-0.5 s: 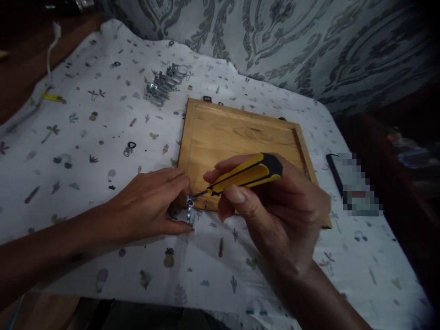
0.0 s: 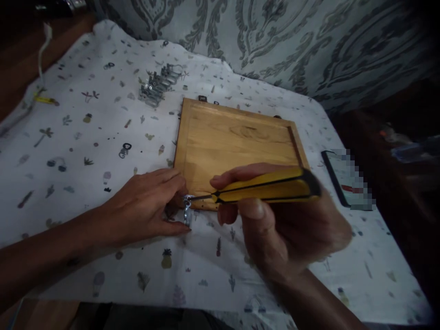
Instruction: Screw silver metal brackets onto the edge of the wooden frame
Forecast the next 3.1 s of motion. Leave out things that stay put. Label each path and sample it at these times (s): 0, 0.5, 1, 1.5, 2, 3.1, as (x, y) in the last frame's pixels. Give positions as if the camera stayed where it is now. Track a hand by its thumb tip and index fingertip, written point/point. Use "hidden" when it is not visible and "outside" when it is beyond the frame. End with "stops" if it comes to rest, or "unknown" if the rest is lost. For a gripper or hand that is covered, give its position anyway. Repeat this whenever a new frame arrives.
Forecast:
yellow and black screwdriver: (258, 188) (247, 184) (239, 208) (234, 223) (237, 210) (250, 188)
right hand: (228, 196)/(223, 178) (233, 188)/(223, 173) (213, 220)/(211, 197) (208, 228)/(204, 207) (206, 220)/(224, 202) (244, 194)/(238, 176)

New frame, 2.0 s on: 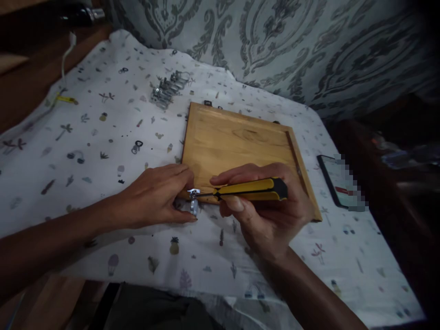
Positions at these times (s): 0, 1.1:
yellow and black screwdriver: (246, 191) (257, 173)
right hand: (220, 200)/(235, 184) (252, 178)/(247, 165)

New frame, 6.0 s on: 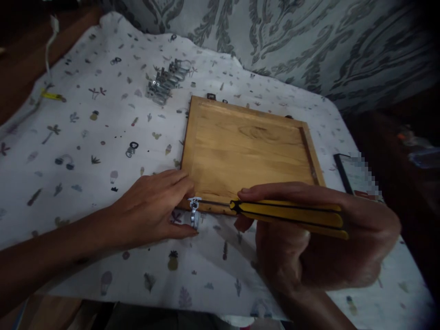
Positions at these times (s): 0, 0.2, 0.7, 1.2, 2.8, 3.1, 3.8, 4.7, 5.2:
yellow and black screwdriver: (282, 213) (264, 203) (250, 194) (269, 209) (308, 230) (274, 218) (265, 214) (288, 206) (277, 208)
right hand: (259, 215)/(263, 200) (241, 205)/(253, 194) (227, 199)/(239, 186) (257, 217)/(252, 193) (267, 235)/(265, 207) (252, 229)/(263, 200) (232, 211)/(255, 200) (255, 206)/(263, 194) (238, 206)/(253, 192)

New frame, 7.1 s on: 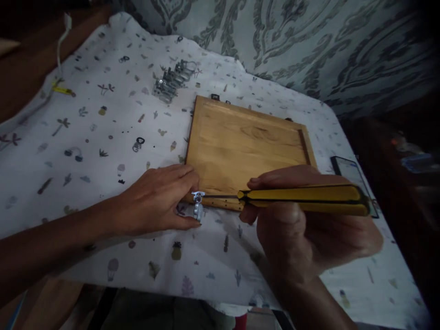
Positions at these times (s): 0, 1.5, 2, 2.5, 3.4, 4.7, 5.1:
yellow and black screwdriver: (294, 199) (266, 212) (254, 248) (253, 177) (258, 204) (272, 193) (269, 195)
right hand: (263, 201)/(260, 184) (232, 214)/(236, 193) (226, 248)/(212, 221) (236, 198)/(266, 132) (246, 222)/(252, 190) (259, 200)/(295, 171) (253, 201)/(303, 169)

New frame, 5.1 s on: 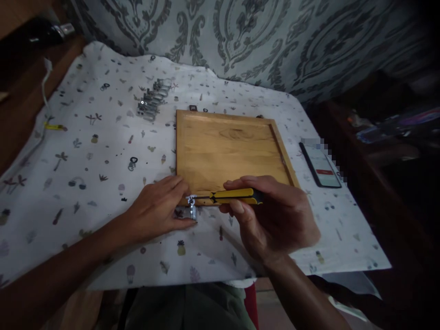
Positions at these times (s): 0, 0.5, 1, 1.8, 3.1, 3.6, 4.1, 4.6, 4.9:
yellow and black screwdriver: (231, 196) (225, 196) (219, 188) (218, 188) (216, 197) (239, 193) (229, 189) (224, 190) (221, 192)
right hand: (225, 201)/(244, 179) (217, 200)/(233, 177) (214, 194)/(217, 167) (208, 191)/(213, 179) (214, 204)/(216, 184) (233, 196)/(239, 174) (220, 195)/(226, 172) (216, 198)/(219, 179) (207, 197)/(218, 181)

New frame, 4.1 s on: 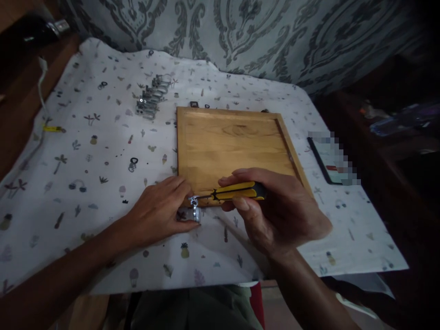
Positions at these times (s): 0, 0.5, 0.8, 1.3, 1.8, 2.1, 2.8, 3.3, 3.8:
yellow and black screwdriver: (234, 192) (229, 195) (226, 197) (267, 210) (240, 207) (235, 204) (227, 204) (224, 210) (222, 209)
right hand: (225, 198)/(231, 174) (220, 203)/(224, 183) (210, 202)/(223, 185) (261, 208)/(262, 186) (225, 213)/(236, 187) (218, 208)/(231, 186) (215, 205)/(224, 196) (208, 217)/(221, 203) (219, 222)/(214, 188)

